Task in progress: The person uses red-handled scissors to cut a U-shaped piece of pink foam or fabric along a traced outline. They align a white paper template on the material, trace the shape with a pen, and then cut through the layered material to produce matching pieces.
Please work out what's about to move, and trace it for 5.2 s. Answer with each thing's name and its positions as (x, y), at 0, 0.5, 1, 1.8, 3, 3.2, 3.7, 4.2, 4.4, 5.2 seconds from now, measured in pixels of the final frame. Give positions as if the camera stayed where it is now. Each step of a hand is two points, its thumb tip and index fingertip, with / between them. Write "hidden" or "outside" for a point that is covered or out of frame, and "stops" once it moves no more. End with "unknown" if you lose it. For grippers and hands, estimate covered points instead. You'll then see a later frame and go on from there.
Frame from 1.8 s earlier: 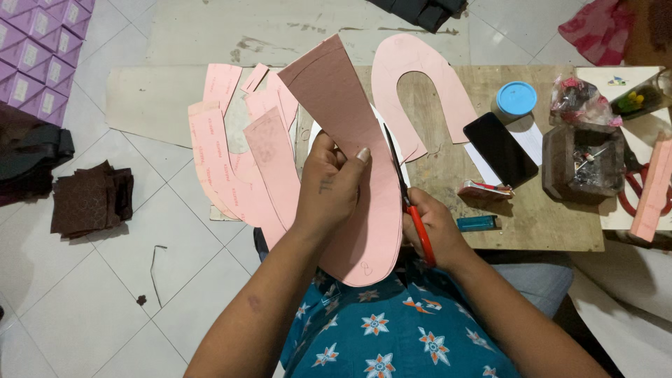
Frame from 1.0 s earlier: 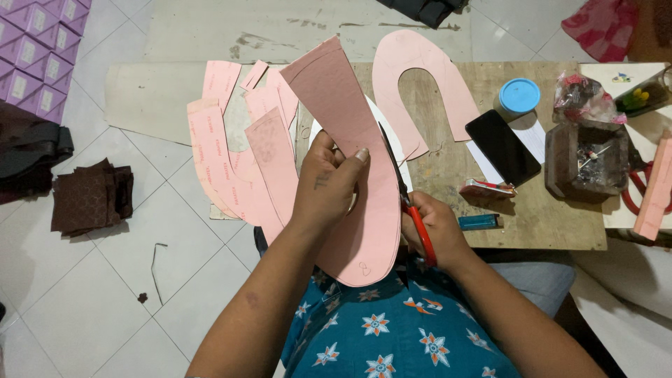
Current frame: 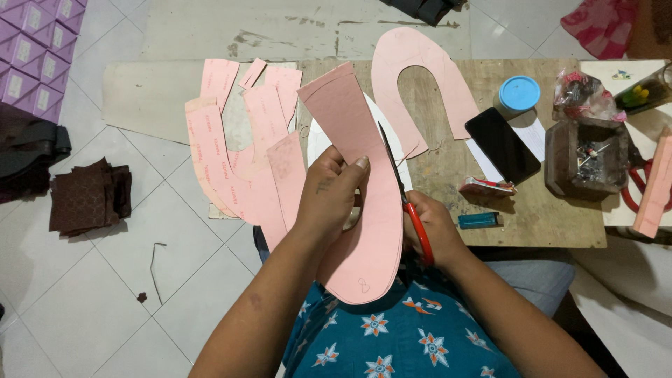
red-handled scissors: (406, 202) (403, 203) (404, 198) (405, 192) (406, 187) (407, 182) (408, 183) (409, 182) (409, 180) (475, 89)
pink U-shaped piece marked 8: (363, 242) (363, 244) (367, 254) (369, 259) (372, 266) (376, 272) (377, 272) (379, 272) (368, 248) (393, 88)
left hand: (362, 161)/(365, 161) (354, 147)/(356, 141) (362, 163)/(366, 152) (363, 155)/(364, 137) (363, 155)/(368, 148) (367, 161)/(371, 152) (370, 161)/(374, 156) (372, 162)/(376, 156) (337, 143)/(339, 142) (265, 165)/(254, 146)
right hand: (399, 214)/(396, 213) (394, 214)/(389, 214) (390, 210)/(388, 207) (388, 212)/(390, 195) (391, 202)/(389, 197) (391, 198)/(394, 197) (393, 200)/(401, 203) (395, 201)/(399, 200) (399, 193)/(400, 198) (440, 106)/(437, 98)

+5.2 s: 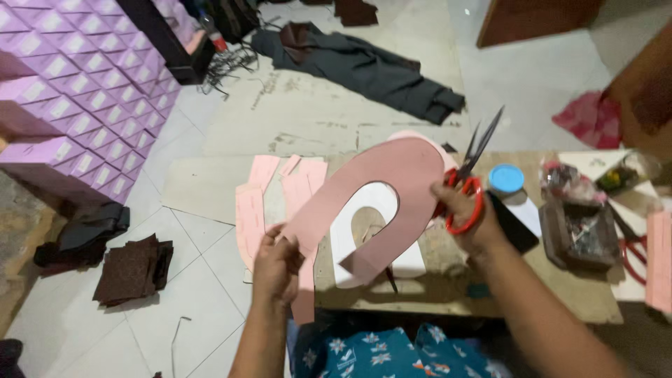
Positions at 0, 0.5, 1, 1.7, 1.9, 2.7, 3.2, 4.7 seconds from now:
red-handled scissors: (466, 173) (438, 188) (443, 197) (452, 215) (452, 213) (423, 228) (434, 250) (426, 248)
pink U-shaped piece marked 8: (399, 173) (367, 173) (365, 191) (366, 207) (364, 205) (343, 237) (336, 233) (338, 249)
left hand: (292, 235)/(284, 219) (337, 272)/(328, 262) (336, 269)/(340, 253) (327, 254)/(336, 243) (325, 252)/(333, 237) (321, 252)/(319, 228) (322, 237)/(309, 210) (333, 259)/(329, 244)
right hand: (438, 187)/(436, 180) (413, 206)/(413, 202) (415, 217)/(423, 214) (428, 235)/(432, 221) (426, 234)/(431, 220) (407, 257)/(426, 231) (422, 260)/(416, 257) (406, 261)/(418, 257)

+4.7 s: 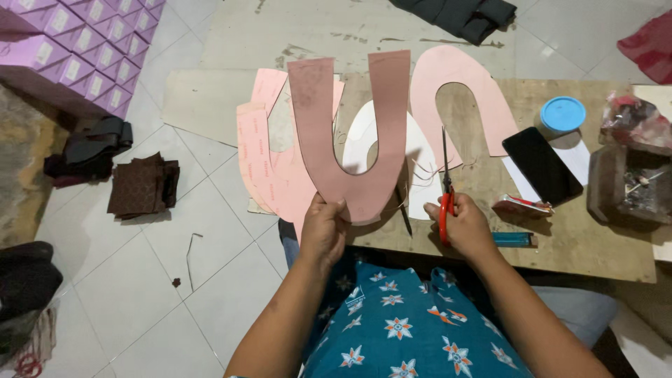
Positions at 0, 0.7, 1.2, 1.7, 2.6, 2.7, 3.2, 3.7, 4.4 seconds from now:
red-handled scissors: (447, 190) (456, 196) (489, 164) (465, 182) (429, 191) (428, 191) (424, 190) (416, 193) (436, 188)
pink U-shaped piece marked 8: (352, 187) (360, 222) (398, 213) (394, 213) (292, 177) (299, 174) stops
pink tongue-shaped strip: (298, 205) (298, 205) (298, 205) (298, 205) (298, 205) (298, 205) (326, 249) (380, 224) (442, 204)
left hand: (345, 196)/(341, 180) (370, 223)/(401, 221) (349, 204)/(369, 195) (370, 217)/(373, 199) (276, 187)/(243, 179) (287, 202)/(255, 202) (332, 267)/(337, 264) (379, 255)/(382, 248) (325, 192)/(277, 170)
right hand: (423, 203)/(436, 198) (426, 202)/(427, 194) (442, 182)/(448, 177) (435, 198)/(447, 187) (420, 210)/(437, 197) (420, 211)/(439, 199) (418, 214)/(436, 201) (413, 209)/(415, 196) (434, 200)/(455, 188)

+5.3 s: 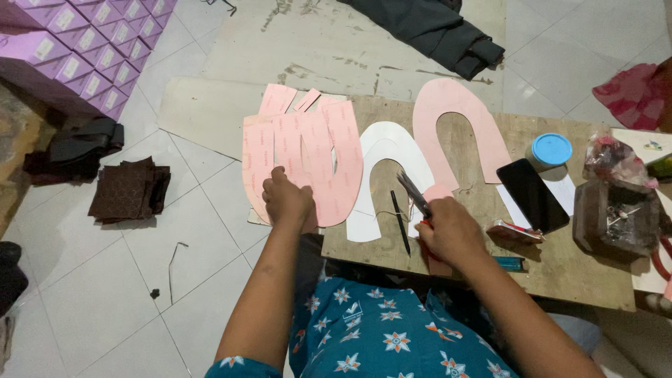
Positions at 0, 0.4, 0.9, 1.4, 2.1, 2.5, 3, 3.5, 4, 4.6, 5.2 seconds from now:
red-handled scissors: (424, 207) (431, 225) (431, 225) (431, 225) (431, 225) (431, 225) (431, 225) (431, 225) (431, 210) (435, 215) (443, 224)
pink U-shaped piece marked 8: (326, 191) (324, 186) (327, 178) (401, 245) (361, 259) (328, 242) (320, 241) (332, 238) (332, 238) (332, 238) hidden
pink U-shaped piece with traced outline: (277, 100) (277, 100) (313, 164) (403, 182) (386, 198) (409, 188) (403, 197) (394, 253) (253, 131) (313, 138) (348, 141)
peach U-shaped piece: (249, 189) (249, 189) (316, 174) (407, 229) (376, 242) (337, 203) (318, 206) (338, 197) stops
left hand: (310, 187)/(275, 162) (268, 179)/(222, 177) (302, 169)/(295, 158) (355, 204)/(343, 192) (344, 199)/(348, 183) (303, 189)/(305, 172) (289, 197)/(273, 189) (321, 212)/(308, 178) (209, 176)/(217, 174) (278, 175)/(291, 174) (310, 166)/(316, 164)
right hand: (416, 228)/(432, 217) (348, 247)/(344, 204) (328, 254)/(337, 189) (422, 203)/(414, 191) (417, 206)/(420, 195) (439, 197)/(439, 191) (441, 197)/(439, 191) (412, 213)/(407, 213) (415, 217)/(430, 200) (421, 210)/(441, 212) (432, 214)/(456, 218)

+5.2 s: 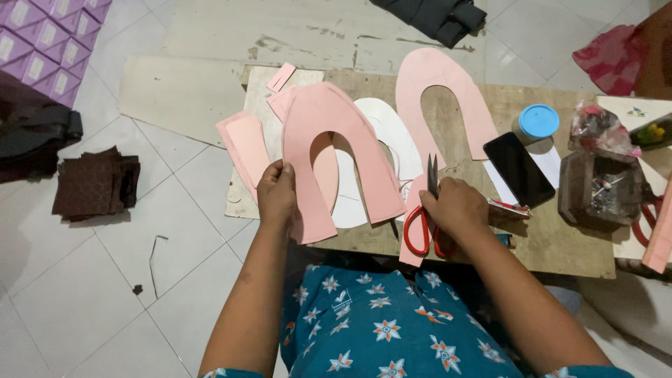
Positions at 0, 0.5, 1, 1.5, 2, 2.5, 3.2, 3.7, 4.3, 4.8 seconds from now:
pink U-shaped piece with traced outline: (328, 121) (338, 125) (312, 119) (319, 125) (323, 126) (321, 126) (311, 124) (287, 130) (306, 134) (306, 137)
white U-shaped paper template: (378, 119) (378, 119) (378, 119) (378, 119) (378, 119) (442, 47) (528, 71) (342, 113) (302, 101) (299, 104)
left hand: (289, 150)/(295, 148) (304, 176)/(302, 161) (274, 173)/(280, 161) (288, 164)/(291, 158) (291, 163)/(294, 157) (288, 163)/(291, 156) (271, 165)/(278, 163) (295, 179)/(292, 167) (272, 174)/(279, 166) (270, 179)/(281, 168)
right hand: (418, 193)/(442, 195) (424, 161)/(426, 155) (431, 154)/(431, 141) (389, 157)/(417, 128) (384, 147)/(397, 135) (455, 90)/(458, 89) (534, 112)/(522, 116) (412, 150)/(407, 134) (429, 102)/(463, 58) (438, 81)/(476, 51)

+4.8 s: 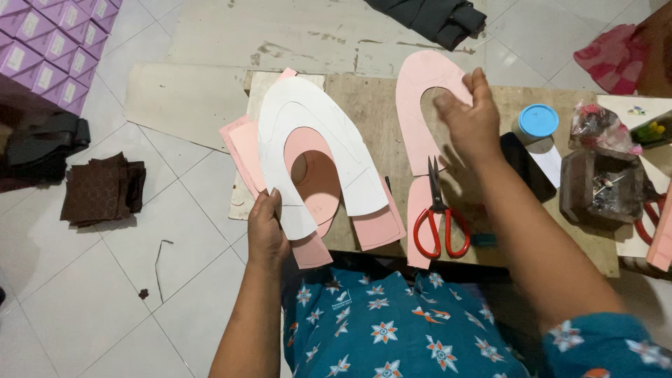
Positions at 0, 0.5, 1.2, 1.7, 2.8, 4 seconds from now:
pink U-shaped piece with traced outline: (308, 140) (331, 124) (352, 137) (354, 150) (335, 146) (334, 145)
white U-shaped paper template: (300, 107) (327, 88) (349, 105) (351, 126) (408, 85) (396, 101)
left hand: (273, 181)/(284, 171) (298, 165)/(308, 156) (318, 150)/(329, 147) (316, 150)/(324, 148) stops
right hand: (437, 83)/(474, 53) (398, 171)/(407, 158) (389, 149)/(391, 141) (392, 158)/(393, 149) (457, 136)/(457, 129) (435, 148)/(434, 140)

